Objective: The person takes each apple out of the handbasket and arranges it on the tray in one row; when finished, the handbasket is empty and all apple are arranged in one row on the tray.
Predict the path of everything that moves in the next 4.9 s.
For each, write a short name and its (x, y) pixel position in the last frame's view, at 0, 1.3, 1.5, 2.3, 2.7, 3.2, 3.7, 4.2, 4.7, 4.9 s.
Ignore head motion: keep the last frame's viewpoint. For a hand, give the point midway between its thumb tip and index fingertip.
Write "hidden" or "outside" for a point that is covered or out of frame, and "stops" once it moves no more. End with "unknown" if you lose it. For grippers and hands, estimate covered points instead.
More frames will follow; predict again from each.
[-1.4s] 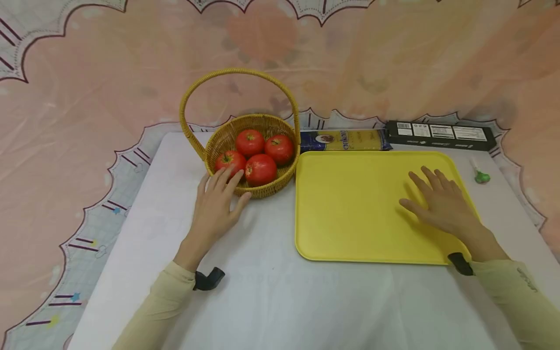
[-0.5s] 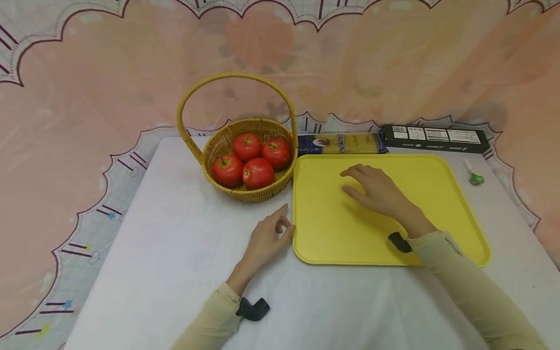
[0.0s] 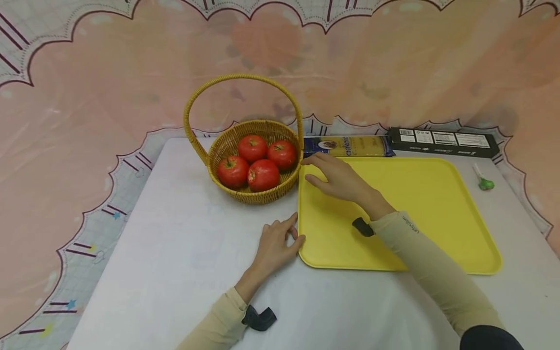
red apple: (263, 176) (261, 177) (262, 176) (267, 169) (273, 168) (274, 168) (281, 164) (292, 161) (304, 159) (306, 161)
right hand: (297, 172) (252, 174) (251, 174) (255, 167) (262, 165) (267, 167) (274, 164) (285, 160) (294, 157) (295, 159)

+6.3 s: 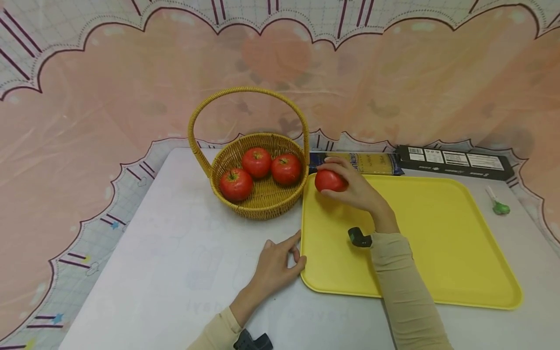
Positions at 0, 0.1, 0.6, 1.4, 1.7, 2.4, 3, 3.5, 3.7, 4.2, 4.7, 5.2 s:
red apple: (331, 181) (331, 182) (333, 182) (338, 185) stops
right hand: (314, 182) (314, 183) (316, 188) (322, 192) (322, 192) (316, 178) (290, 180) (276, 183) (274, 182) (272, 183) stops

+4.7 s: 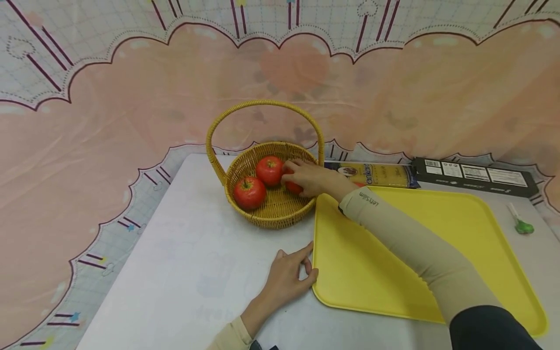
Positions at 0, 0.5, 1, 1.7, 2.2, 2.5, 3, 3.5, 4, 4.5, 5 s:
red apple: (296, 181) (295, 182) (296, 183) (297, 183) (305, 181) (310, 179) (326, 182) (352, 172) (376, 176) (390, 184) (394, 191)
right hand: (284, 190) (283, 192) (283, 192) (284, 193) (292, 191) (298, 190) (312, 192) (338, 181) (360, 186) (374, 192) (379, 199)

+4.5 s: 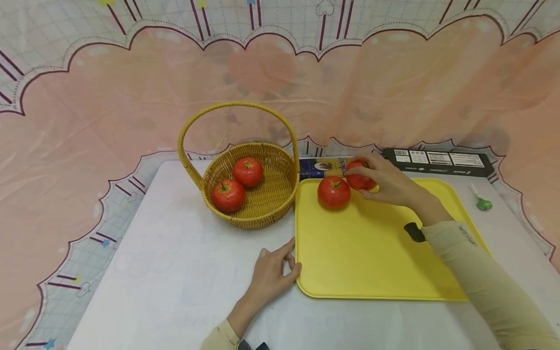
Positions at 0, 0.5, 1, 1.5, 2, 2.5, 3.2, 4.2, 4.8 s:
red apple: (361, 175) (365, 181) (367, 188) stops
right hand: (347, 184) (353, 191) (354, 197) (355, 196) (347, 188) (308, 187) (263, 196) (230, 199) (218, 200)

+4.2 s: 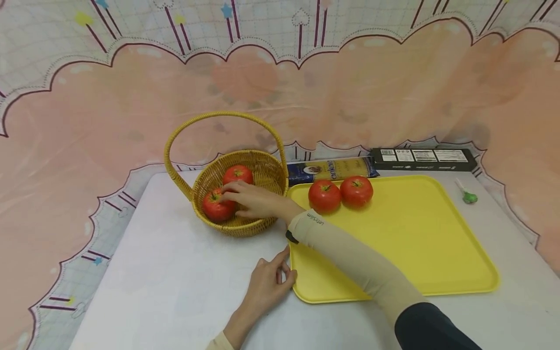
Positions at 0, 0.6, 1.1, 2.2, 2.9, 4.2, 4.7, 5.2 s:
red apple: (219, 205) (217, 206) (217, 207) (224, 203) (233, 201) (244, 196) (251, 193) (257, 194)
right hand: (221, 207) (209, 209) (206, 211) (212, 206) (219, 203) (230, 197) (237, 194) (245, 192)

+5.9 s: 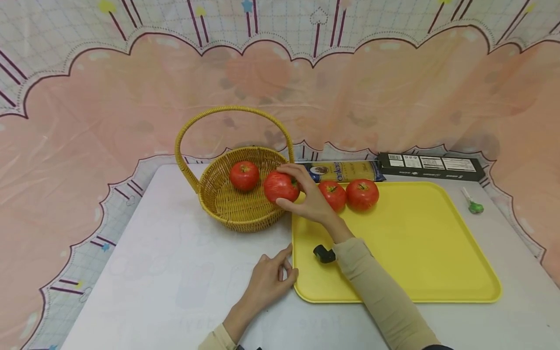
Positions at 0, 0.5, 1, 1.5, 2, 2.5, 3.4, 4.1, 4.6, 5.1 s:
red apple: (282, 188) (298, 180) (318, 174) (321, 180) (333, 180) (354, 176) (379, 175) (389, 177) (393, 180) (395, 184)
right hand: (272, 185) (291, 178) (310, 172) (313, 180) (324, 178) (343, 172) (367, 171) (377, 171) (380, 174) (381, 178)

